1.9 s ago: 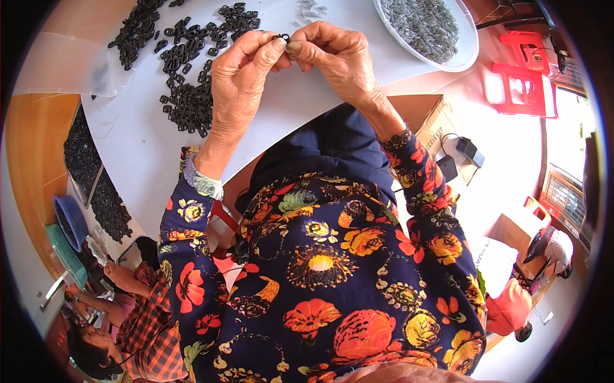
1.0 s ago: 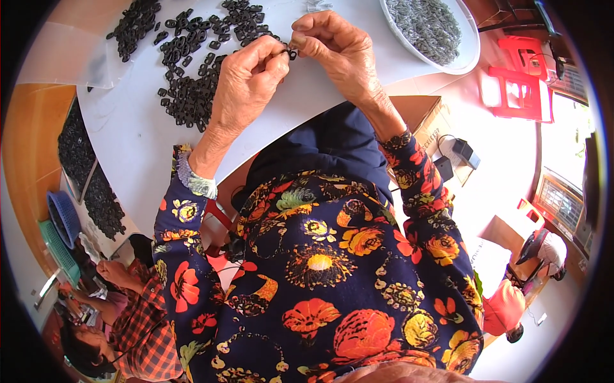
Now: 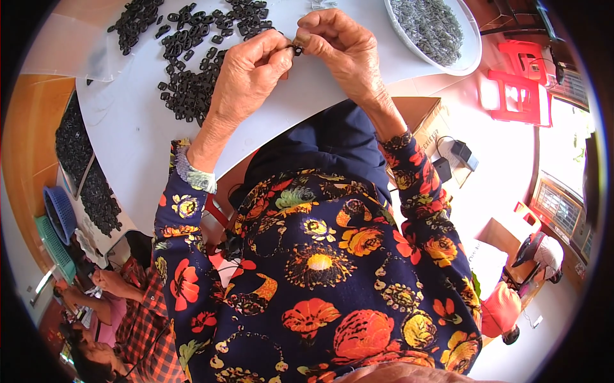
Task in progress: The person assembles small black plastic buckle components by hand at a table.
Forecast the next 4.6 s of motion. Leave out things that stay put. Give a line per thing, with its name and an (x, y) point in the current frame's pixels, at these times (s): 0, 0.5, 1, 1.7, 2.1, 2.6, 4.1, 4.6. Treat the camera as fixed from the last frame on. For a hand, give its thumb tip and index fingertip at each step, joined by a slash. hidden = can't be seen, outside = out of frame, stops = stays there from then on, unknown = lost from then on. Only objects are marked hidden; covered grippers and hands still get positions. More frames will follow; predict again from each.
black plastic buckle: (297, 50) (296, 50) (295, 53) (288, 48) (294, 49) (297, 46) (292, 35) (296, 40)
left hand: (291, 53)/(283, 61) (288, 55)/(284, 61) (289, 57)/(285, 60) (282, 51)/(288, 52) (286, 54)/(288, 58) (290, 51)/(292, 57) (282, 36)/(294, 37) (283, 37)/(296, 35)
right hand: (304, 38)/(302, 24) (301, 40)/(295, 35) (294, 42)/(298, 44) (294, 35)/(294, 42) (291, 38)/(293, 40) (297, 35)/(299, 39) (307, 28)/(298, 31) (307, 28)/(298, 32)

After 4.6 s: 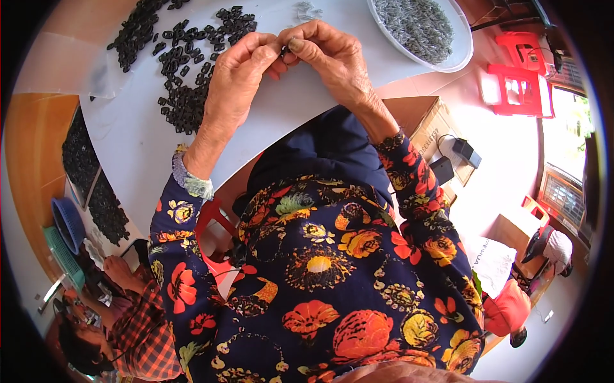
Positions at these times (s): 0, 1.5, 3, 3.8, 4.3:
left hand: (273, 49)/(286, 46) (272, 36)/(277, 36) (276, 52)/(272, 63) (276, 44)/(280, 55) (181, 45)/(181, 47)
right hand: (294, 39)/(287, 43) (292, 49)/(286, 28) (278, 74)/(287, 54) (285, 53)/(284, 44) outside

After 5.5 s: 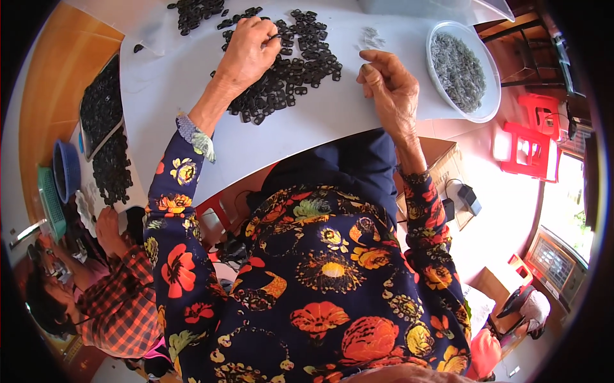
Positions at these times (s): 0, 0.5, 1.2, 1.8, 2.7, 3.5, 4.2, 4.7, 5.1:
black plastic buckle frame: (274, 37) (300, 57) (318, 62) (294, 64) (280, 42) hidden hidden hidden hidden
left hand: (275, 40)/(271, 35) (290, 53)/(299, 51) (312, 60)/(318, 60) (288, 66)/(293, 65) (277, 45)/(277, 40) (340, 67)/(355, 83) (331, 71)/(343, 76) (260, 51)/(258, 48) (268, 52)/(264, 51)
right hand: (366, 68)/(362, 57) (322, 74)/(321, 66) (325, 69)/(323, 59) (368, 51)/(364, 45) (370, 52)/(365, 46) (355, 76)/(353, 67) (349, 68)/(345, 67) (353, 69)/(350, 70) (349, 72)/(347, 72)

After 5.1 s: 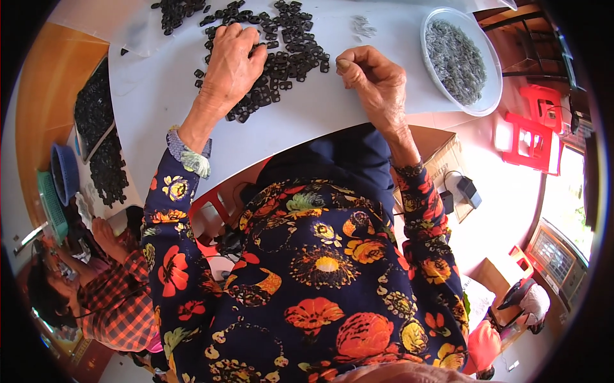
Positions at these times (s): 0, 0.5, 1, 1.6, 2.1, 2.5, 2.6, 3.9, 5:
small metal spring pin: (327, 56) (308, 52) (314, 56) hidden hidden hidden hidden hidden hidden
left hand: (258, 45)/(253, 44) (305, 59)/(309, 51) (307, 61)/(312, 54) (319, 60)/(322, 64) (321, 61)/(324, 67) (320, 65)/(322, 67) (316, 67)/(318, 67) (317, 64)/(323, 61) (310, 59)/(323, 55)
right hand: (341, 63)/(339, 63) (330, 49)/(325, 50) (334, 52)/(326, 51) (334, 49)/(326, 51) (333, 49)/(325, 52) (327, 53)/(321, 55) (327, 53)/(321, 57) (334, 53)/(327, 57) (325, 63)/(324, 60)

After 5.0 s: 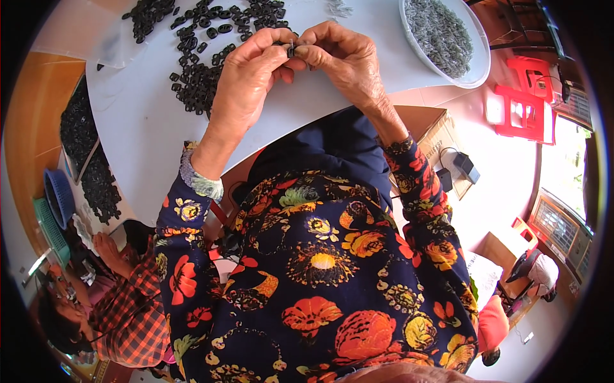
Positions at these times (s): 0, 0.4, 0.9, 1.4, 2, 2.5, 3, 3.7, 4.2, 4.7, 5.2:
black plastic buckle frame: (291, 51) (291, 52) (295, 50) (290, 48) (291, 45) (295, 43) (299, 45) (304, 53) stops
black oval plastic buckle cover: hidden hidden hidden hidden hidden hidden hidden (227, 28) (264, 31) (293, 38) (295, 30)
small metal spring pin: hidden hidden hidden hidden hidden hidden (292, 47) (310, 40) (299, 41) hidden hidden
left hand: (284, 48)/(297, 42) (282, 49)/(296, 46) (284, 51)/(295, 44) (276, 44)/(285, 43) (280, 41)/(286, 46) (289, 46)/(293, 46) (295, 56)/(297, 53) (221, 30)/(227, 17) (261, 37)/(264, 35) (283, 44)/(289, 36) (282, 30)/(291, 27)
right hand: (300, 50)/(299, 47) (301, 47)/(301, 48) (304, 44)/(299, 44) (302, 51)/(294, 42) (298, 49)/(292, 44) (303, 46)/(297, 44) (304, 48)/(302, 46) (310, 47)/(309, 46) (310, 45)/(304, 41) (316, 34)/(307, 35) (308, 41)/(307, 41)

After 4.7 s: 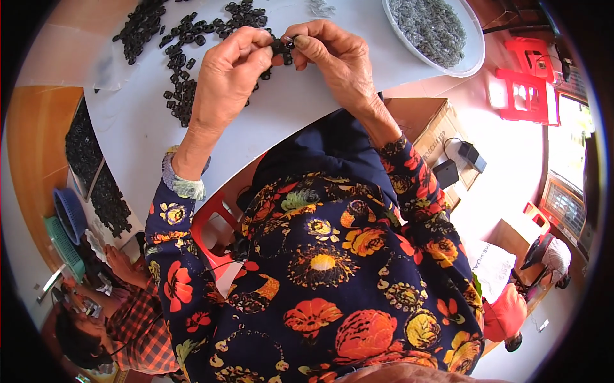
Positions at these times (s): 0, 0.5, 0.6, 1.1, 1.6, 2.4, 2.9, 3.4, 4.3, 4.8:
black oval plastic buckle cover: (276, 45) (276, 38) (274, 36) (278, 38) (287, 34) (283, 50) (284, 57) (290, 59) (292, 60) hidden
left hand: (267, 53)/(273, 44) (263, 40)/(273, 35) (263, 39)/(273, 35) (269, 39)/(268, 38) (282, 39)/(278, 44) (270, 48)/(271, 66) (277, 44)/(284, 58) (282, 49)/(276, 70) (281, 53)/(278, 70) (290, 60)/(293, 76)
right hand: (297, 39)/(290, 41) (290, 47)/(291, 47) (290, 47)/(291, 49) (290, 50)/(292, 51) (295, 41)/(296, 44) (279, 64)/(278, 43) (277, 74)/(282, 49) (282, 74)/(290, 53) (283, 75)/(286, 54) outside

